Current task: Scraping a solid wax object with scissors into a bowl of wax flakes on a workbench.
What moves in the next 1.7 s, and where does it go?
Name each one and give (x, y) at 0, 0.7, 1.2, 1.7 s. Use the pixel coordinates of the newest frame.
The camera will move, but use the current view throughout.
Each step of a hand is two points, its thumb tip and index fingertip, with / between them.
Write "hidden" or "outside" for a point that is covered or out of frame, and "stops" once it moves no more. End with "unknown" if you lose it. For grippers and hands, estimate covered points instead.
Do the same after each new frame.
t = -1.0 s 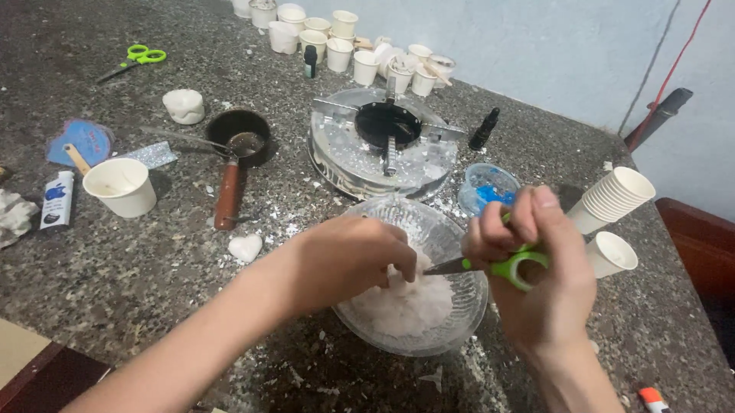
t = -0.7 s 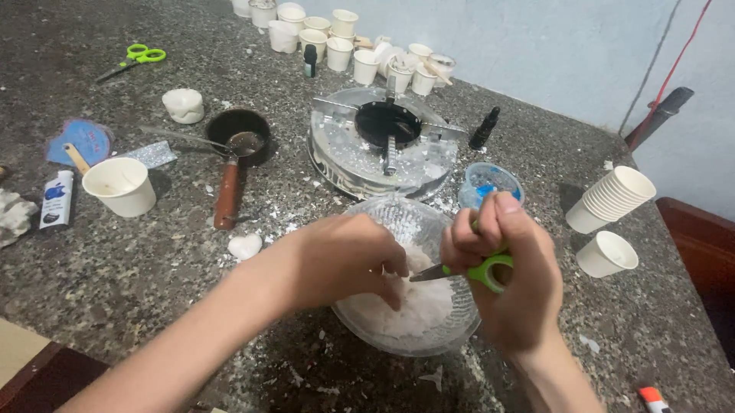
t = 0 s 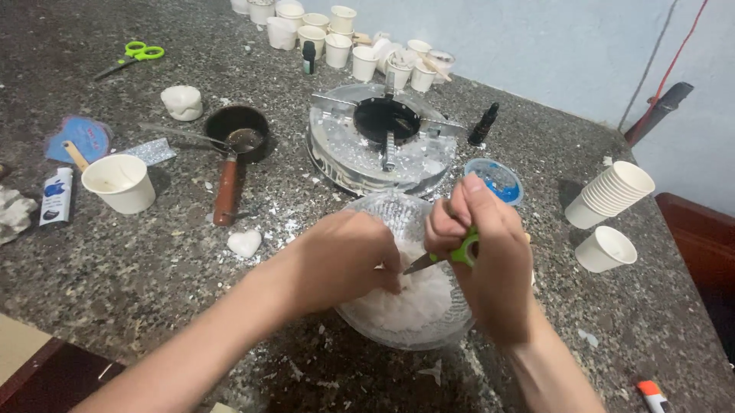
green-handled scissors: (448, 251) (442, 252) (437, 262) (456, 254)
left hand: (398, 287)/(398, 282) (404, 297)/(393, 281) (398, 296)/(388, 281) (382, 276)/(372, 274)
right hand: (466, 177)/(467, 225) (462, 169)/(454, 215) (463, 186)/(452, 231) (491, 179)/(484, 224)

